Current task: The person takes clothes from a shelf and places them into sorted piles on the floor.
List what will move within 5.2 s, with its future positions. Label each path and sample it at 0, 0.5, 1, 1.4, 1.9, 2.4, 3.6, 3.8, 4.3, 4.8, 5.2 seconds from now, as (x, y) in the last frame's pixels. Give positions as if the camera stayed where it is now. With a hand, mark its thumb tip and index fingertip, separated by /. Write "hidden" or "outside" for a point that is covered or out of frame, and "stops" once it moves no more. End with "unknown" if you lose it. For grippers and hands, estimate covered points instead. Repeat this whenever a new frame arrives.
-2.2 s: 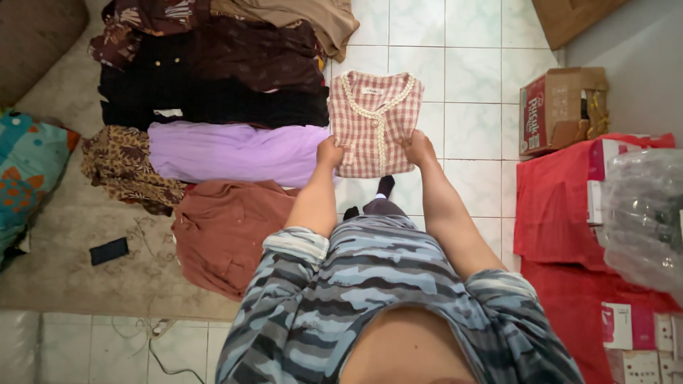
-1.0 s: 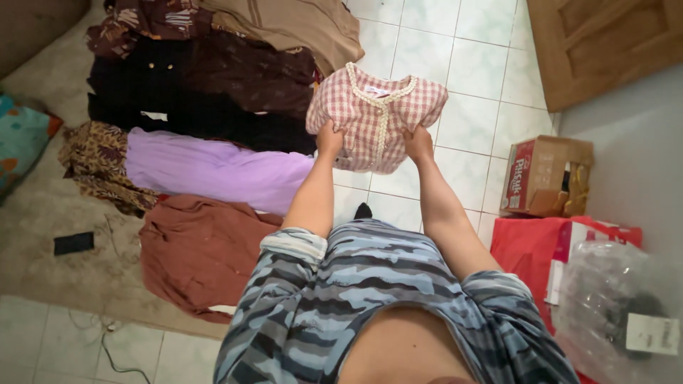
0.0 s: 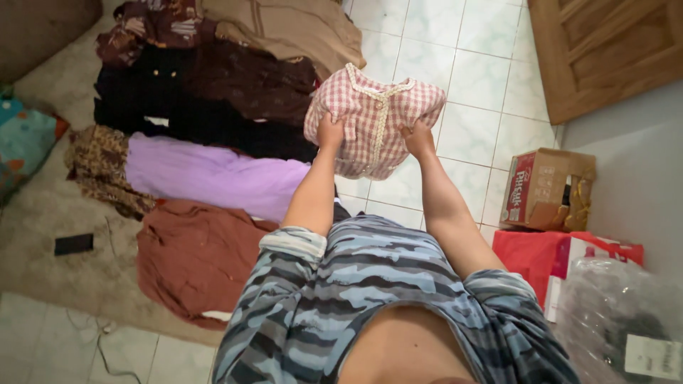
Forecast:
pink checkered blouse with lace trim: (375, 123) (365, 107) (325, 68) (316, 57) (306, 32) (308, 42) (309, 48) (308, 52) (313, 35) (278, 25) (275, 11)
left hand: (347, 113)/(335, 115) (338, 83)/(327, 87) (326, 36)/(313, 42) (306, 5)/(302, 10) outside (277, 21)/(276, 34) (314, 66)/(289, 56) (317, 74)/(292, 68) (290, 42)/(281, 45) outside outside
right hand: (400, 124)/(406, 122) (395, 104)/(406, 111) (373, 90)/(382, 88) (352, 92)/(373, 63) (343, 50)/(349, 37) (346, 26)/(348, 12) (296, 16)/(305, 14) (295, 10)/(306, 10) outside outside/(307, 14) outside/(296, 15)

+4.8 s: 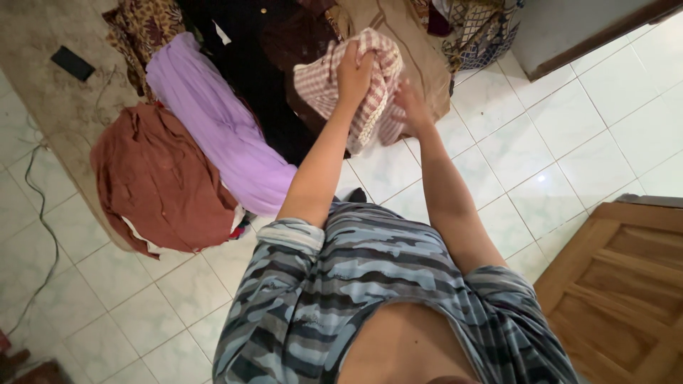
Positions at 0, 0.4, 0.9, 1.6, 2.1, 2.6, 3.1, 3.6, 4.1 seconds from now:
pink checkered blouse with lace trim: (357, 87) (368, 71) (362, 76) (374, 76) (364, 72) (337, 61) (329, 63) outside (286, 32)
left hand: (372, 53)/(370, 46) (353, 29)/(348, 16) (373, 67)/(338, 48) (379, 106)/(363, 58) (343, 66)/(332, 39) (320, 56)/(324, 38) (308, 57)/(312, 31) outside (242, 50)/(265, 40)
right hand: (405, 82)/(400, 85) (406, 79)/(389, 79) (390, 65)/(379, 61) (394, 59)/(384, 54) (371, 47)/(371, 39) (366, 49)/(359, 49) (328, 36)/(328, 39) outside (302, 40)/(302, 38)

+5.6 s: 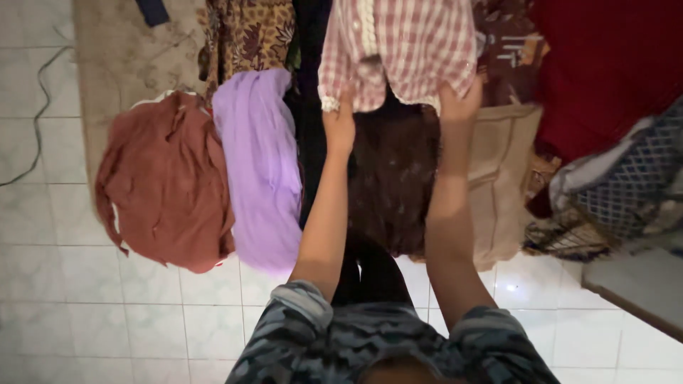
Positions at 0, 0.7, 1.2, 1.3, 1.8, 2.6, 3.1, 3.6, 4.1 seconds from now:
pink checkered blouse with lace trim: (397, 45) (376, 70) (378, 60) (377, 64) (390, 59) stops
left hand: (347, 92)/(345, 83) (345, 122)/(333, 121) (329, 103)/(314, 107) (343, 116)/(318, 126) (376, 137)/(368, 120) (381, 152)/(368, 131) (388, 158)/(373, 133) (394, 168)/(377, 137) (394, 155)/(373, 121)
right hand: (443, 79)/(459, 63) (409, 125)/(421, 120) (433, 108)/(448, 108) (421, 125)/(440, 129) (387, 132)/(401, 117) (383, 148)/(396, 129) (389, 148)/(409, 125) (396, 156)/(421, 129) (396, 143)/(424, 112)

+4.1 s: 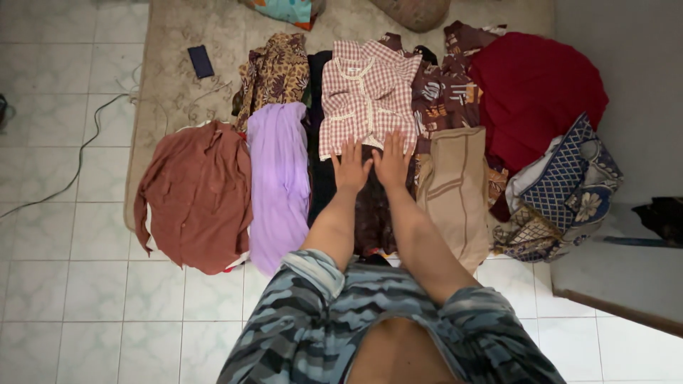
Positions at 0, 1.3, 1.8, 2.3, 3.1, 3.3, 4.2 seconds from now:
left hand: (372, 158)/(358, 135) (383, 120)/(371, 95) (407, 131)/(399, 103) (435, 150)/(432, 123) (496, 195)/(505, 169) (509, 209)/(521, 182) (549, 247)/(562, 223)
right hand: (373, 148)/(390, 127) (406, 111)/(427, 92) (429, 123)/(455, 107) (457, 150)/(483, 137) (526, 200)/(556, 197) (538, 215)/(569, 213) (574, 260)/(606, 264)

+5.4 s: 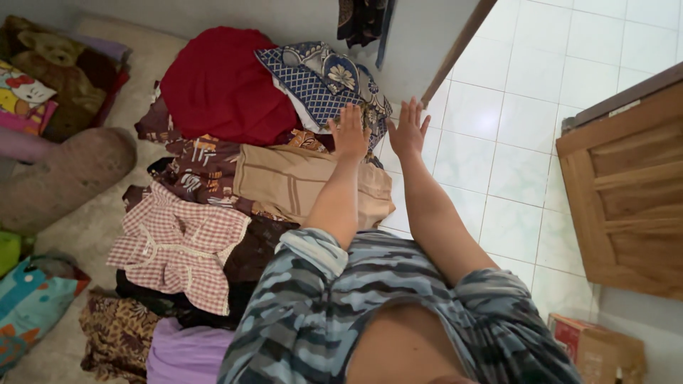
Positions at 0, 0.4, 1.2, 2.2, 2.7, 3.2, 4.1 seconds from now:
left hand: (368, 128)/(356, 103) (381, 129)/(372, 104) (428, 116)/(421, 88) (480, 108)/(478, 77) (487, 106)/(486, 76) (487, 104)/(486, 74) (497, 67)/(499, 35)
right hand: (386, 119)/(405, 100) (402, 124)/(423, 105) (446, 109)/(468, 92) (497, 104)/(521, 89) (505, 102)/(530, 88) (503, 101)/(529, 87) (515, 64)/(542, 51)

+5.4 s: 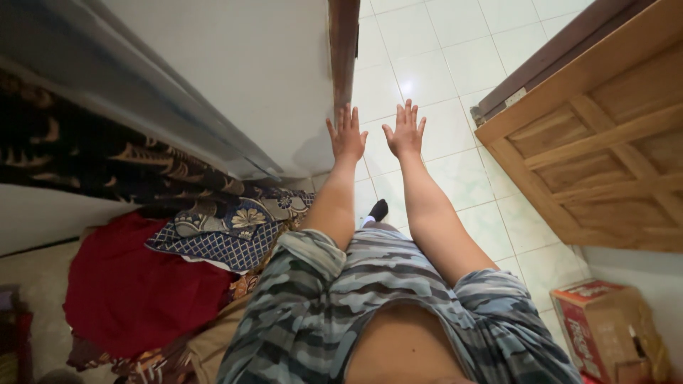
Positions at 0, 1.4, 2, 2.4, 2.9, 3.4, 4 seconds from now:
left hand: (368, 132)/(354, 104) (406, 101)/(397, 74) (424, 95)/(417, 67) (437, 86)/(432, 58) (449, 63)/(446, 35) (453, 53)/(451, 25) (453, 57)/(453, 29)
right hand: (382, 124)/(401, 102) (421, 92)/(441, 70) (440, 87)/(462, 67) (452, 80)/(476, 61) (464, 60)/(488, 43) (468, 50)/(492, 34) (468, 56)/(491, 42)

